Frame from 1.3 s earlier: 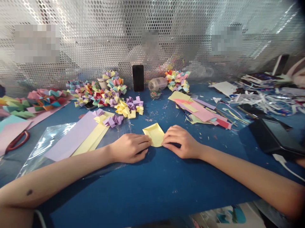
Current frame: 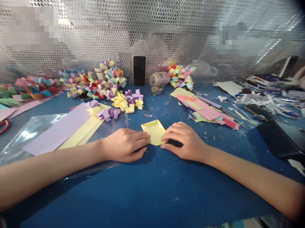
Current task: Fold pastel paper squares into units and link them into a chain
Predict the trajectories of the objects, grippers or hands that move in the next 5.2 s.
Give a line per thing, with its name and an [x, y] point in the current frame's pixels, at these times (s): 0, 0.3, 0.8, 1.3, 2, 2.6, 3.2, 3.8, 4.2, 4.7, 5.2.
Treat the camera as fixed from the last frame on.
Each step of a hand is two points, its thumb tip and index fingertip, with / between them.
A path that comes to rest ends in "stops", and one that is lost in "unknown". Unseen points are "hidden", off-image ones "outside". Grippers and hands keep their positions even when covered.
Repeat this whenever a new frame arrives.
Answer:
left hand: [145, 149]/[151, 144] [145, 148]/[149, 145] [146, 147]/[150, 145] [145, 147]/[155, 143] [144, 150]/[152, 144] [144, 151]/[155, 144] [144, 150]/[159, 145] [144, 151]/[158, 145] [143, 150]/[158, 144] [145, 147]/[150, 145] [144, 148]/[153, 142]
right hand: [163, 146]/[163, 142] [162, 141]/[162, 139] [158, 133]/[160, 136] [157, 136]/[160, 136] [165, 142]/[161, 137] [161, 139]/[161, 138] [161, 139]/[160, 139] [162, 138]/[156, 134] [165, 143]/[160, 138] [162, 136]/[158, 136] [159, 137]/[158, 136]

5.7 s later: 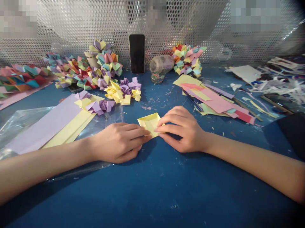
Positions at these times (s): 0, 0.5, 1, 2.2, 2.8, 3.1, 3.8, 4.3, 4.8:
right hand: [163, 134]/[158, 134] [173, 132]/[169, 137] [175, 117]/[165, 113] [178, 148]/[166, 144] [184, 154]/[174, 153] [185, 157]/[176, 156] [176, 147]/[167, 143] [163, 138]/[164, 136] [157, 130]/[156, 125]

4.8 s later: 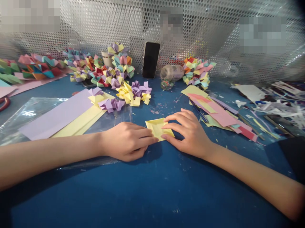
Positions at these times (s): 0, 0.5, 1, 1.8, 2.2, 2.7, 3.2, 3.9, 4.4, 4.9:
yellow folded paper square: [159, 130] [161, 130] [160, 130] [160, 129] [159, 130] [159, 131] [159, 130] [158, 129] [158, 128] [175, 117]
left hand: [146, 147]/[156, 143] [147, 150]/[156, 146] [147, 149]/[156, 146] [147, 150]/[160, 143] [147, 150]/[161, 144] [147, 146]/[159, 140] [147, 156]/[147, 154] [147, 156]/[146, 155] [147, 156]/[147, 155] [148, 157]/[149, 155]
right hand: [164, 134]/[163, 129] [181, 126]/[170, 125] [167, 124]/[166, 130] [166, 128]/[159, 120] [166, 128]/[159, 127] [162, 142]/[155, 125] [171, 138]/[161, 135] [163, 146]/[164, 147] [163, 143]/[164, 147] [183, 111]/[185, 107]

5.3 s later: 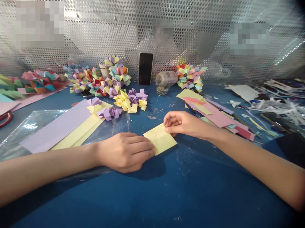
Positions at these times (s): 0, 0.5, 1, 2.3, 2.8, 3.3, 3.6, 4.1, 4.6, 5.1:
yellow folded paper square: [160, 139] [159, 144] [162, 147] [156, 145] [154, 149] stops
left hand: [145, 160]/[154, 155] [144, 163]/[158, 157] [144, 163]/[162, 158] [142, 151]/[151, 150] [145, 157]/[148, 154] [146, 156]/[152, 153] [145, 161]/[150, 156] [146, 165]/[151, 160] [143, 140]/[148, 150] [147, 143]/[151, 145]
right hand: [165, 131]/[165, 126] [162, 134]/[163, 129] [170, 150]/[169, 141] [165, 152]/[166, 155] [160, 164]/[159, 162] [164, 172]/[165, 170] [173, 176]/[164, 168] [165, 148]/[152, 136] [163, 147]/[153, 130] [160, 138]/[155, 130]

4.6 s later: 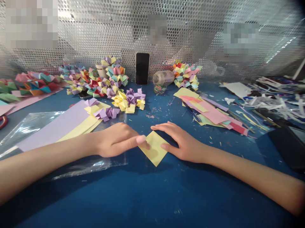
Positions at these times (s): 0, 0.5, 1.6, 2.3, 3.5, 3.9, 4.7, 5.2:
left hand: [142, 139]/[147, 148] [146, 141]/[150, 143] [146, 137]/[154, 134] [144, 139]/[150, 141] [146, 148]/[156, 144] [145, 149]/[156, 147] [149, 154]/[161, 154] [148, 154]/[160, 154]
right hand: [162, 145]/[152, 129] [159, 136]/[154, 129] [167, 137]/[158, 139] [165, 143]/[160, 142] [172, 143]/[163, 141] [170, 144]/[163, 140] [162, 146]/[163, 148] [164, 144]/[162, 142]

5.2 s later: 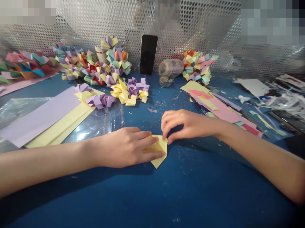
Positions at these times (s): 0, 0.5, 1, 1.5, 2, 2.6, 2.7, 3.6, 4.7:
left hand: [148, 153]/[162, 154] [147, 154]/[162, 153] [148, 153]/[160, 151] [147, 150]/[158, 146] [146, 150]/[158, 146] [143, 148]/[155, 146] [144, 147]/[157, 145] [153, 152]/[152, 148] [152, 152]/[155, 148]
right hand: [167, 143]/[165, 141] [162, 141]/[164, 140] [159, 143]/[163, 140] [159, 142]/[159, 129] [161, 138]/[155, 118] [163, 164]/[163, 158] [167, 171]/[164, 169] [168, 158]/[164, 155] [162, 146]/[167, 148]

